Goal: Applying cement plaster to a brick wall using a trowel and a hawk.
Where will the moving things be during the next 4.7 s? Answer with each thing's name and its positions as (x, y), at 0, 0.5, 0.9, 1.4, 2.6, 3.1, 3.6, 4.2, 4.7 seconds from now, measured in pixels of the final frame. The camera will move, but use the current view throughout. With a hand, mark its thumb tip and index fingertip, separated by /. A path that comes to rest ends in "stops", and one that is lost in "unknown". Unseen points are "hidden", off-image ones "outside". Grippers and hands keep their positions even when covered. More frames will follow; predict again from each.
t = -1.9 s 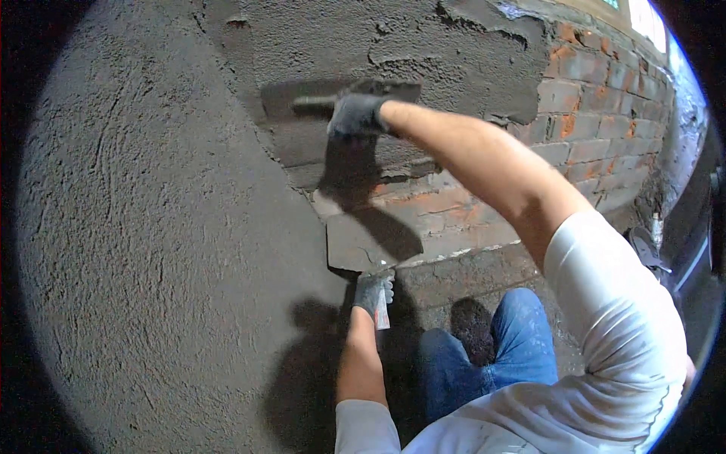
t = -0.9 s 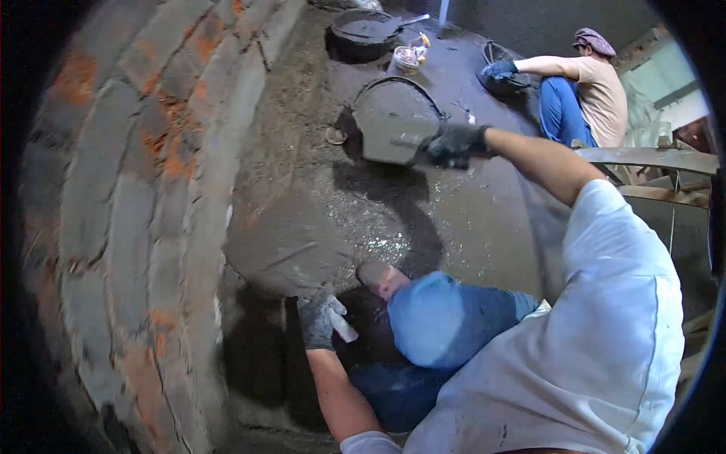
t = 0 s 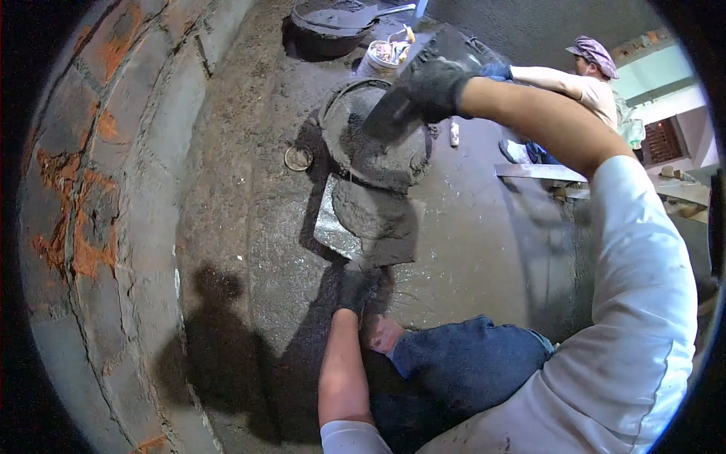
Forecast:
long rectangular plastering trowel: (417, 86) (420, 138) (437, 150) (309, 258) hidden hidden hidden outside hidden
flat metal plastering hawk with handle: (368, 222) (360, 222) (359, 242) (244, 400) outside outside outside outside outside
left hand: (375, 268)/(367, 267) (376, 271)/(365, 268) (369, 306)/(362, 308) (333, 403)/(333, 403) outside outside outside outside (270, 453)/(272, 445)
right hand: (417, 120)/(399, 112) (432, 175)/(430, 169) (473, 216)/(470, 203) (417, 316)/(397, 297) outside unknown

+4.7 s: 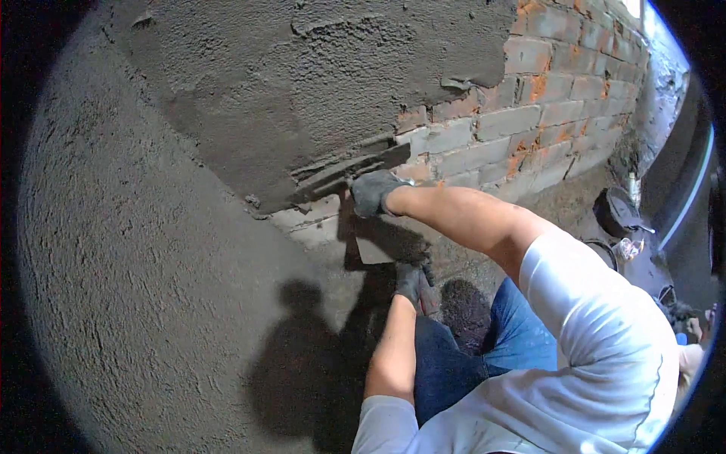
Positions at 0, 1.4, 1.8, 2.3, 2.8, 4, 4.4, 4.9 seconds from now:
long rectangular plastering trowel: (349, 176) (403, 232) (398, 230) (349, 221) (303, 199) (251, 37) (415, 214) (612, 278)
flat metal plastering hawk with handle: (392, 236) (368, 235) (331, 233) (368, 273) (358, 291) (365, 257) (369, 232) (505, 289)
left hand: (418, 253)/(421, 256) (401, 288)/(397, 292) (365, 279)/(361, 283) (386, 307)/(383, 310) (384, 320)/(385, 322) (376, 295)/(382, 292) (408, 261)/(405, 267) (486, 314)/(483, 313)
right hand: (358, 210)/(355, 202) (430, 260)/(437, 246) (429, 255)/(431, 237) (349, 227)/(345, 212) (316, 229)/(319, 221) (232, 91)/(249, 86) (426, 243)/(435, 236) (598, 289)/(604, 295)

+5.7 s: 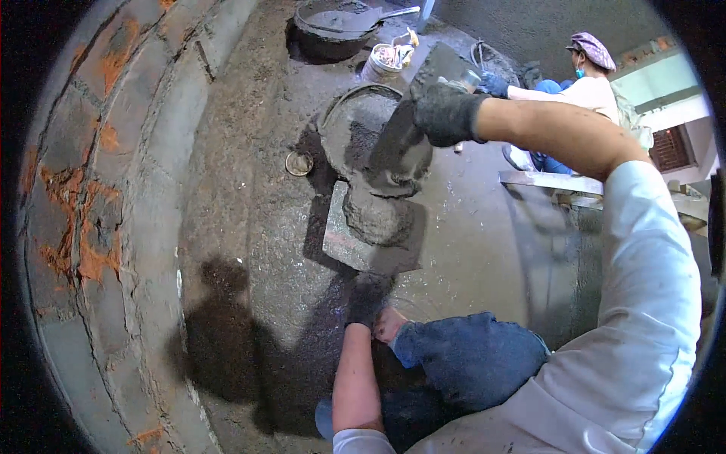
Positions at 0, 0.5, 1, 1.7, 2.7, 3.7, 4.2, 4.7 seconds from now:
long rectangular plastering trowel: (417, 116) (424, 139) (463, 155) outside hidden hidden outside outside
flat metal plastering hawk with handle: (373, 230) (371, 229) (343, 251) (247, 444) (171, 416) (193, 446) (218, 453) outside
left hand: (384, 285)/(380, 283) (383, 276)/(378, 280) (382, 312)/(379, 307) (302, 446)/(296, 439) (235, 380)/(250, 386) (252, 414)/(266, 417) (252, 422)/(261, 418) outside
right hand: (434, 135)/(428, 128) (425, 175)/(424, 168) (499, 230)/(502, 215) outside/(155, 452) unknown

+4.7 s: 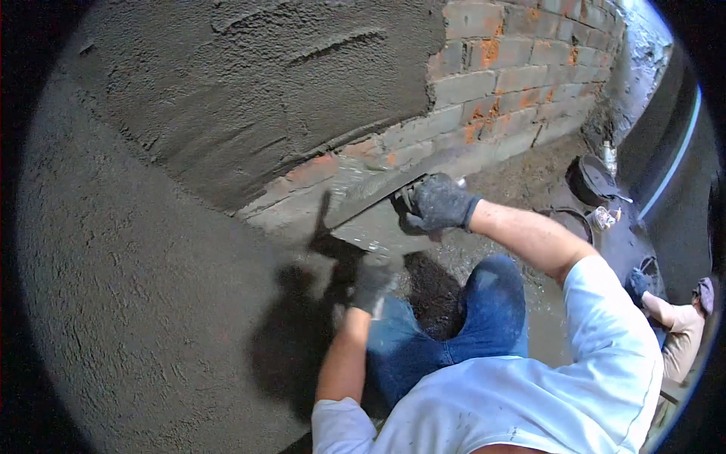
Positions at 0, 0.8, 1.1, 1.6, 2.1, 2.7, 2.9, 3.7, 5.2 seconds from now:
long rectangular plastering trowel: (395, 188) (317, 170) (298, 134) (330, 33) (451, 181) (607, 229) (579, 241) (575, 228) hidden
flat metal plastering hawk with handle: (377, 211) (342, 223) (330, 212) (355, 205) (416, 194) (521, 291) (517, 290) (514, 266) (319, 247)
left hand: (395, 257)/(392, 260) (370, 253)/(368, 259) (358, 238)/(360, 242) (383, 234)/(384, 239) (442, 226)/(441, 230) (497, 318)/(496, 317) (494, 316)/(492, 316) (495, 281)/(489, 282) (339, 290)/(339, 291)
right hand: (411, 216)/(420, 206) (334, 187)/(342, 179) (313, 164)/(318, 154) (342, 70)/(353, 63) (454, 210)/(463, 210) (594, 232)/(595, 230) (563, 246)/(563, 241) (568, 247)/(570, 241) unknown

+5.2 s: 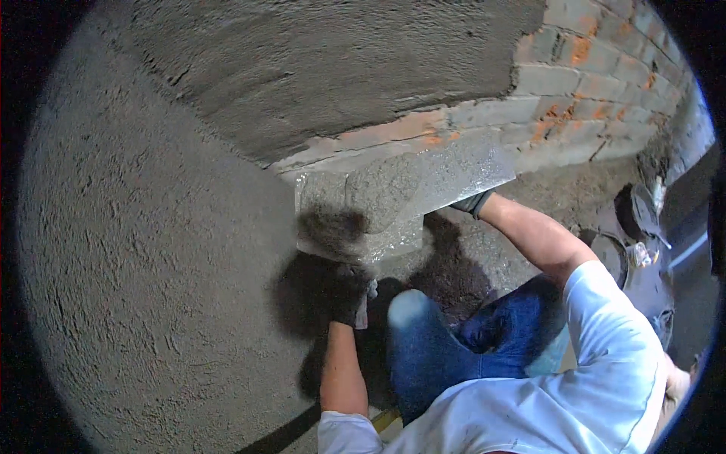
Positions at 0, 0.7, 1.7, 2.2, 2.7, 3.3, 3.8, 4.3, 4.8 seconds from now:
long rectangular plastering trowel: hidden (359, 181) (337, 66) (398, 209) (361, 164) (379, 91) (412, 176) (398, 194) (453, 147)
flat metal plastering hawk with handle: (358, 219) (360, 226) (352, 225) (367, 189) (388, 209) (412, 185) (386, 202) (410, 223) (427, 208)
left hand: (370, 271)/(369, 272) (375, 257)/(376, 266) (375, 261)/(372, 263) (379, 240)/(372, 224) (403, 244)/(405, 244) (435, 220)/(436, 221) (420, 226)/(419, 231) (414, 257)/(409, 258) (421, 250)/(418, 249)

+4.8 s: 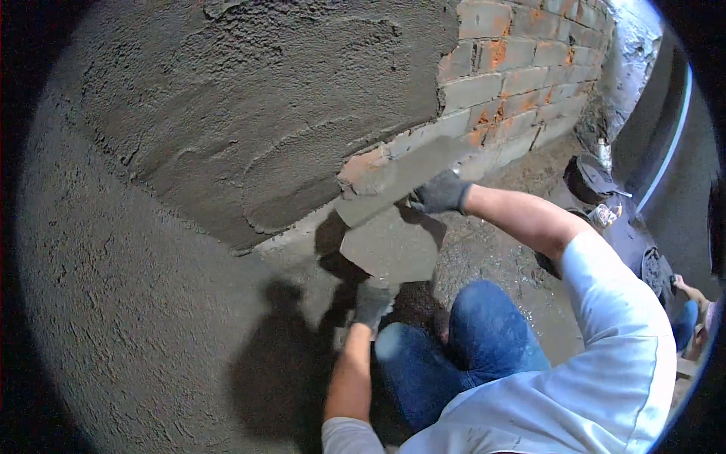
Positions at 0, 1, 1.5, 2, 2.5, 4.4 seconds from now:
long rectangular plastering trowel: (404, 179) (425, 216) (601, 230) (577, 239) (581, 231) (414, 62)
flat metal plastering hawk with handle: (391, 243) (390, 221) (499, 291) (519, 288) (520, 275) (425, 203)
left hand: (396, 283)/(393, 284) (412, 247)/(416, 251) (477, 320)/(476, 318) (495, 315)/(492, 318) (498, 297)/(493, 299) (455, 226)/(457, 233)
right hand: (415, 206)/(412, 194) (430, 248)/(434, 241) (596, 243)/(600, 242) (565, 252)/(563, 242) (588, 247)/(590, 244) (438, 99)/(443, 86)

